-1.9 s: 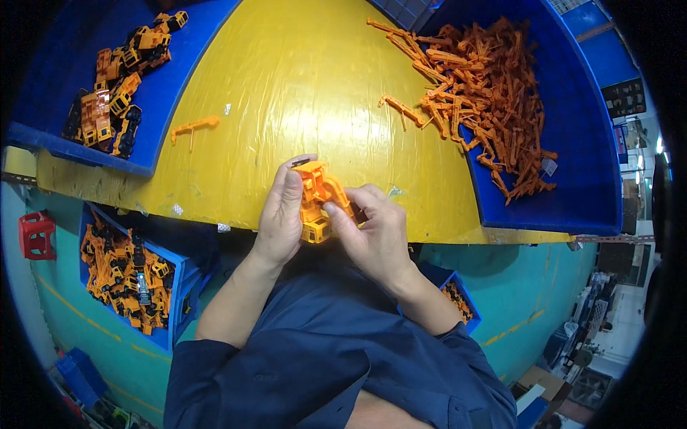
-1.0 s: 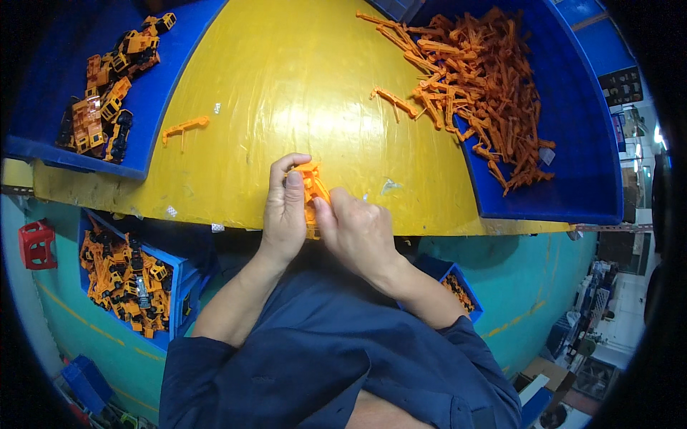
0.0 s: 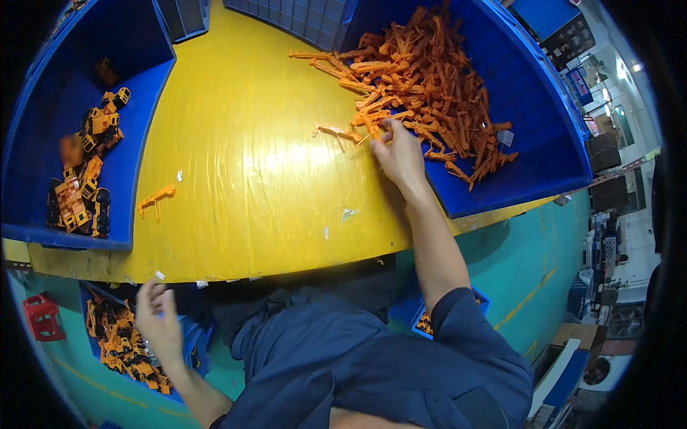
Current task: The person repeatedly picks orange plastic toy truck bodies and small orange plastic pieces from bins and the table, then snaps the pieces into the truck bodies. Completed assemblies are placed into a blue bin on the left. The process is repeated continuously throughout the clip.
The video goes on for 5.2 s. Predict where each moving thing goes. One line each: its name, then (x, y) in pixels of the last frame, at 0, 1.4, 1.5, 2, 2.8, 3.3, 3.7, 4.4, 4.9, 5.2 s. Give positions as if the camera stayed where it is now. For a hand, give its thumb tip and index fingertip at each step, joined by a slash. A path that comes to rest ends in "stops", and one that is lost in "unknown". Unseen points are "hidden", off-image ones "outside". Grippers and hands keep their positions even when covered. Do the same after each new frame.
orange toy truck body: (102, 121) (232, 176) (263, 199) (283, 231) (281, 242) (276, 245) stops
orange plastic crane arm: (371, 128) (351, 216) (362, 214) (319, 219) (325, 222) (286, 253) (294, 246) (289, 255) (289, 245) (286, 240)
left hand: (166, 294)/(153, 281) (241, 194)/(215, 165) (269, 213)/(254, 190) (272, 228)/(268, 203) (254, 214)/(275, 210) (242, 215)/(275, 211) (245, 220)/(274, 212) (251, 228)/(277, 212) (240, 224)/(267, 215) (242, 224)/(266, 217)
right hand: (376, 141)/(384, 120) (349, 220)/(344, 208) (356, 214)/(351, 202) (309, 228)/(311, 211) (311, 235)/(308, 233) (296, 253)/(289, 238) (294, 260)/(297, 243) (302, 264)/(299, 252) (287, 262)/(290, 244) (288, 253)/(297, 247)

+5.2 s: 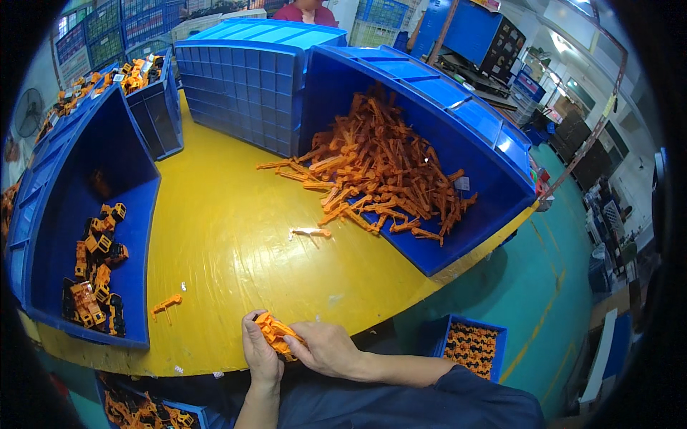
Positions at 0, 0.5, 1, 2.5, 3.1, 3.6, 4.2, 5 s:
orange plastic crane arm: (311, 233) (311, 233) (311, 233) (302, 277) (324, 332) (349, 324) (323, 315) (301, 325)
orange toy truck body: (98, 242) (98, 242) (98, 242) hidden hidden (154, 230) (271, 326) (287, 329)
right hand: (287, 339)/(294, 334) (291, 336)/(303, 339) (287, 339)/(305, 341) (297, 279)/(291, 274) (330, 335)/(321, 327) (353, 326)/(347, 319) (315, 320)/(307, 313) (310, 331)/(304, 316)

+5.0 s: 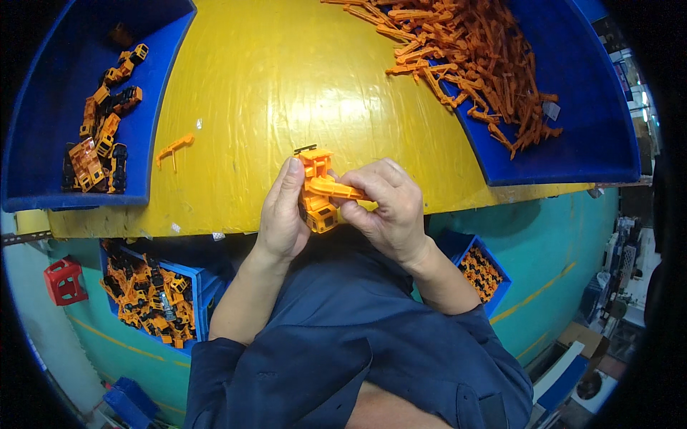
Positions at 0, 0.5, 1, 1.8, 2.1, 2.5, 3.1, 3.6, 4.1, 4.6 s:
orange plastic crane arm: (338, 190) (307, 209) (335, 192) (311, 193) (310, 229) (242, 249) hidden hidden hidden hidden
orange toy truck body: (318, 191) (309, 191) (308, 192) (306, 198) (281, 221) (224, 246) hidden hidden hidden hidden
orange plastic crane arm: hidden hidden hidden hidden hidden hidden (394, 122) (364, 153) (359, 154) (349, 157)
orange toy truck body: (124, 100) (124, 100) (124, 100) (124, 100) (124, 100) (124, 100) (124, 100) (123, 108) (158, 101) (172, 112)
left hand: (288, 161)/(321, 159) (275, 167)/(317, 152) (278, 169)/(306, 155) (295, 176)/(304, 163) (285, 213)/(271, 181) (239, 240)/(223, 219) (150, 245)/(146, 242) (152, 88)/(130, 85) (172, 111)/(158, 95) (205, 183)/(189, 167)
right hand: (345, 200)/(345, 179) (329, 216)/(328, 198) (334, 201)/(338, 182) (311, 207)/(329, 211) (385, 151)/(385, 146) (435, 82)/(436, 70) (389, 140)/(384, 131) (359, 162)/(365, 150) (354, 164)/(360, 150) (347, 168)/(355, 156)

